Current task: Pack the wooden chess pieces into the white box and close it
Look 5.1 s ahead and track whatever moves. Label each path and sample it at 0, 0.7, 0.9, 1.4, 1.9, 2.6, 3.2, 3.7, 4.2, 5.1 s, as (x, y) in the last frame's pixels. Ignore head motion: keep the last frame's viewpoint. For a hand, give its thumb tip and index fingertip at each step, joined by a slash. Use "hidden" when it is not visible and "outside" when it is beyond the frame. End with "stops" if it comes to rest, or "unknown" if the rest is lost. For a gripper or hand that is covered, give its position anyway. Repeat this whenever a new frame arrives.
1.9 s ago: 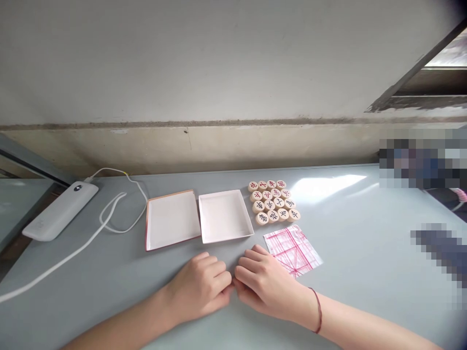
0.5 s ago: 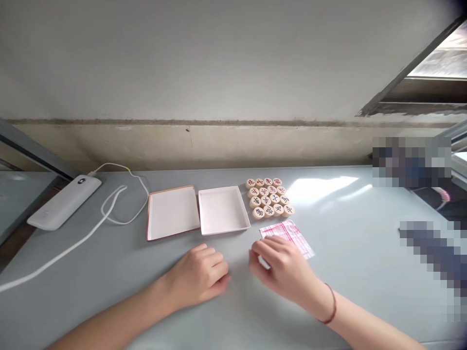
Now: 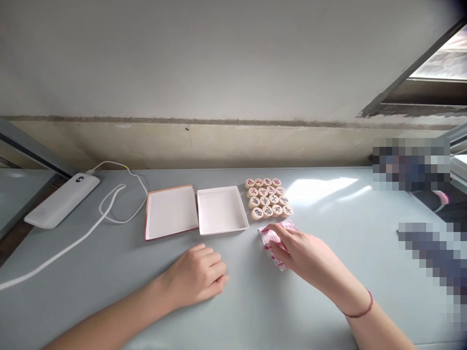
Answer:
folded paper chessboard with red lines: (277, 241) (274, 270) (278, 272) (242, 263) (222, 244) (229, 242) stops
white box tray: (222, 210) (222, 210) (222, 210) (227, 235) (227, 239) stops
round wooden chess piece: (250, 182) (250, 182) (250, 182) (250, 182) (250, 182) (247, 181) (221, 202) (209, 216) (210, 218) (211, 214)
round wooden chess piece: hidden hidden hidden hidden hidden (247, 188) (223, 209) (236, 203) (220, 214) (221, 216)
left hand: (223, 272)/(212, 280) (221, 260)/(223, 262) (216, 246)/(225, 239) (215, 258)/(220, 269) (219, 266)/(224, 274) (215, 257)/(218, 257) (220, 221)/(223, 201) (208, 217)/(212, 216) (211, 222)/(211, 215) (209, 223)/(212, 209)
right hand: (274, 240)/(271, 242) (275, 249)/(272, 255) (273, 253)/(269, 260) (245, 236)/(233, 234) (226, 235)/(222, 230) (247, 183)/(246, 181) (220, 208)/(220, 198) (233, 207)/(235, 201) (222, 219)/(217, 213) (223, 222)/(222, 222)

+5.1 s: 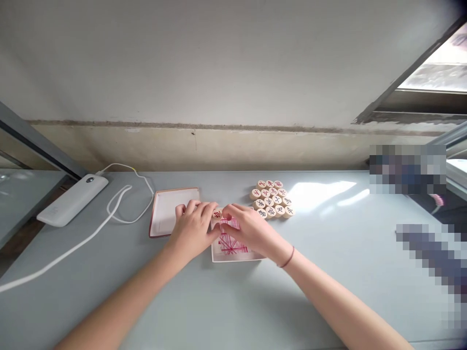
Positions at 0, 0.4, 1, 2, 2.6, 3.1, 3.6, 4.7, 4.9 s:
round wooden chess piece: (261, 184) (261, 182) (251, 179) (226, 214) (220, 214) hidden hidden hidden hidden
round wooden chess piece: hidden hidden (251, 184) (235, 214) (226, 215) stops
round wooden chess piece: (270, 184) (270, 184) (270, 184) (270, 184) (270, 184) (270, 184) (267, 178) (230, 213) (230, 215)
round wooden chess piece: hidden hidden hidden hidden hidden hidden hidden (245, 203) (258, 195)
left hand: (215, 222)/(218, 208) (219, 215)/(220, 213) (232, 217)/(229, 197) (224, 216)/(227, 213) (217, 221)/(225, 209) (224, 218)/(228, 212) (226, 215)/(227, 206) (226, 218)/(234, 211) (227, 217)/(231, 219)
right hand: (229, 221)/(228, 221) (259, 183)/(259, 179) (249, 186)/(246, 181) (244, 218)/(231, 216) (233, 219)/(228, 220) (269, 181)/(266, 179) (266, 187)/(263, 183) (244, 206)/(243, 201) (256, 198)/(256, 193)

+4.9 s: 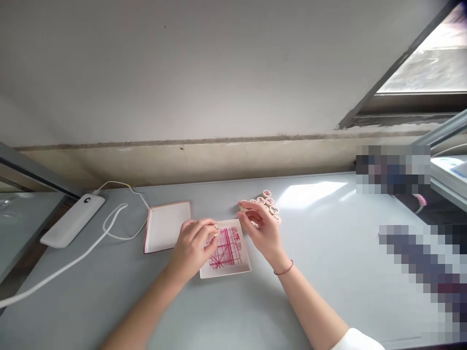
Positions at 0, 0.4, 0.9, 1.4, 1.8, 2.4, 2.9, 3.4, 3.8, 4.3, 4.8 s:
round wooden chess piece: (217, 231) (227, 227) (214, 227) hidden hidden hidden hidden hidden hidden hidden hidden
round wooden chess piece: (242, 210) (239, 211) (224, 227) stops
round wooden chess piece: (266, 193) (266, 193) (266, 193) (266, 193) (268, 193) (236, 212) (235, 229) (233, 228) hidden hidden hidden
round wooden chess piece: hidden hidden hidden hidden hidden (239, 217) (249, 211) (238, 225) (234, 227) stops
round wooden chess piece: (244, 204) (244, 204) (244, 204) (244, 204) (244, 204) (244, 204) (244, 204) (244, 204) (244, 204) (240, 201) (203, 233)
left hand: (214, 234)/(217, 236) (226, 230)/(226, 235) (214, 233)/(219, 220) (223, 233)/(226, 220) (223, 233)/(226, 222) (234, 226)/(240, 207) (232, 233)/(235, 235) (229, 232)/(232, 221) (213, 234)/(215, 218) (196, 235)/(203, 228) (201, 242)/(208, 228)
right hand: (239, 215)/(241, 209) (240, 219)/(236, 215) (228, 231)/(223, 229) (250, 212)/(245, 208) (262, 190)/(269, 193) (236, 218)/(237, 211) (247, 214)/(246, 210) (239, 229)/(235, 228) (236, 226)/(234, 226) (243, 205)/(240, 203) (202, 238)/(201, 233)

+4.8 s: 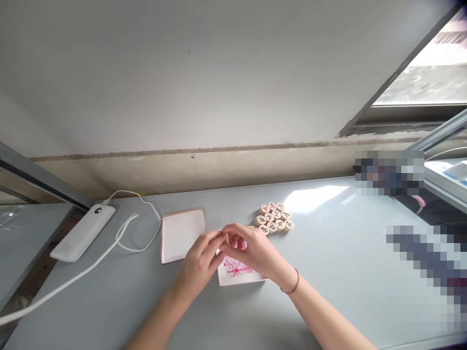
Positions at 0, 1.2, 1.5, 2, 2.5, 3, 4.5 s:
round wooden chess piece: (225, 239) (225, 249) (223, 244) stops
round wooden chess piece: (264, 208) (264, 208) (264, 208) (264, 208) (264, 208) (260, 203) (235, 245)
left hand: (222, 249)/(229, 234) (211, 241)/(219, 240) (210, 240)/(218, 240) (209, 239)/(216, 240) (209, 240)/(217, 240) (206, 237)/(214, 238) (233, 248)/(234, 249)
right hand: (224, 245)/(222, 239) (228, 251)/(221, 249) (230, 251)/(225, 246) (227, 249)/(225, 250) (261, 206)/(260, 202) (262, 210)/(257, 203) (250, 223)/(249, 220)

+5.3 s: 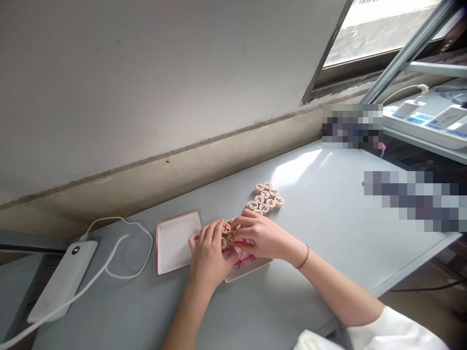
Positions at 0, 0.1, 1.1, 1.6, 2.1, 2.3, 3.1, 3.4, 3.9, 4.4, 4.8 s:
round wooden chess piece: (235, 230) (235, 233) (232, 238) (231, 240) (231, 240) (231, 240) (231, 240) (231, 240) hidden hidden hidden
round wooden chess piece: (260, 187) (260, 187) (260, 184) (252, 183) (246, 220) (251, 227) (243, 240) (241, 237) (241, 237) hidden hidden
round wooden chess piece: hidden hidden hidden hidden hidden (252, 226) (256, 206) (247, 220) (244, 226) (239, 238) (238, 235)
left hand: (227, 246)/(226, 221) (227, 245)/(226, 221) (231, 242)/(241, 231) outside/(330, 344) unknown
right hand: (237, 239)/(239, 244) (237, 239)/(236, 240) (257, 187)/(257, 184) (253, 189)/(251, 185) (250, 224)/(245, 219) (254, 228)/(250, 221) (260, 211)/(258, 206) (250, 226)/(246, 220) (250, 232)/(240, 230) (245, 242)/(245, 246) (257, 203)/(253, 200)

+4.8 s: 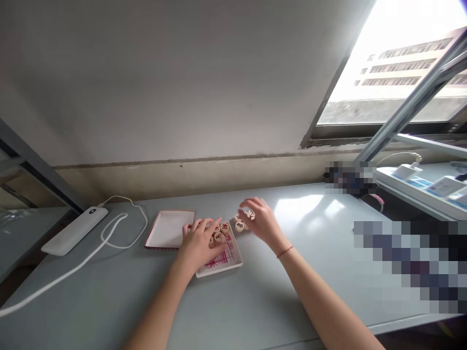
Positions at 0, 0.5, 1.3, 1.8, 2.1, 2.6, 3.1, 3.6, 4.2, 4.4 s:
round wooden chess piece: (256, 206) (254, 205) (230, 223) (227, 239) (228, 239) hidden hidden hidden hidden hidden
round wooden chess piece: hidden hidden (234, 224) (238, 221) (234, 228) (227, 238) (227, 236) (227, 236) hidden hidden
round wooden chess piece: hidden hidden hidden hidden hidden (238, 217) (236, 217) (235, 217) (209, 232) (196, 242)
left hand: (222, 242)/(222, 220) (221, 238)/(227, 228) (232, 238)/(232, 219) (226, 243)/(227, 239) (229, 242)/(229, 237) (216, 243)/(218, 224) (220, 244)/(220, 223) (223, 244)/(221, 222) (214, 236)/(219, 221) (200, 244)/(202, 236)
right hand: (240, 211)/(238, 210) (254, 205)/(255, 204) (232, 229)/(233, 222) (236, 224)/(236, 224) (235, 231)/(230, 229) (233, 245)/(222, 242) (231, 238)/(222, 230) (235, 220)/(233, 217) (212, 231)/(210, 227) (212, 234)/(211, 230)

